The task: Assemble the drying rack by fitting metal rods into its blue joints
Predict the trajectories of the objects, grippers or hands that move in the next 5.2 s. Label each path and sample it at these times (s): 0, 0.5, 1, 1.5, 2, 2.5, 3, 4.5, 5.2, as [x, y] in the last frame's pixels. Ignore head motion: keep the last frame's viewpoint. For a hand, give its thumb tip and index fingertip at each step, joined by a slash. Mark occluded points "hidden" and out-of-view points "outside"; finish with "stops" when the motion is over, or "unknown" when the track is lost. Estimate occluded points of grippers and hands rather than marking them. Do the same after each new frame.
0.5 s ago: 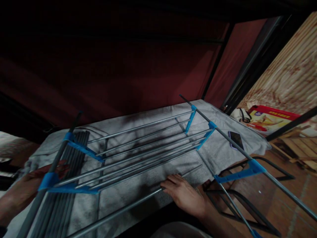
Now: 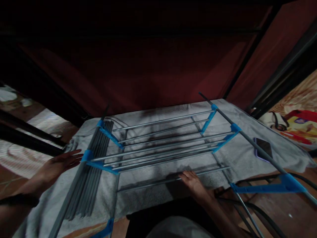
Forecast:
metal drying rack with blue joints: [161, 149] [161, 149] [160, 144] [161, 145] [156, 145] [162, 144] stops
left hand: [85, 152]/[86, 151] [98, 149]/[97, 146] [107, 133]/[106, 128] [113, 140]/[110, 138] [112, 135]/[111, 133] [111, 134]/[111, 129] [112, 131]/[109, 132] [113, 129]/[113, 128] [118, 142]/[118, 141]
right hand: [184, 180]/[178, 178] [182, 181]/[172, 177] [151, 130]/[144, 132] [141, 136]/[141, 137] [140, 128]/[134, 127] [141, 125]/[137, 128] [138, 125]/[136, 128] [136, 132]/[133, 135] [149, 137]/[146, 140]

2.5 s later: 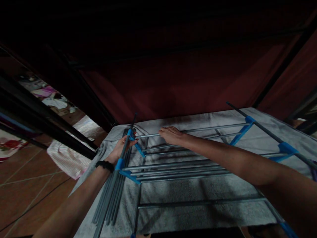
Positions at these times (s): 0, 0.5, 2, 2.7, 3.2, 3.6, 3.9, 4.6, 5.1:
left hand: [139, 142]/[137, 136] [140, 140]/[137, 139] [141, 138]/[139, 136] [143, 150]/[142, 148] [146, 151]/[143, 149] stops
right hand: [165, 135]/[161, 137] [164, 135]/[160, 137] [162, 142]/[159, 144] [171, 147]/[168, 150] [170, 147]/[168, 149] [170, 147]/[167, 149] [161, 150]/[161, 149] [156, 153]/[150, 152] [150, 152]/[150, 151]

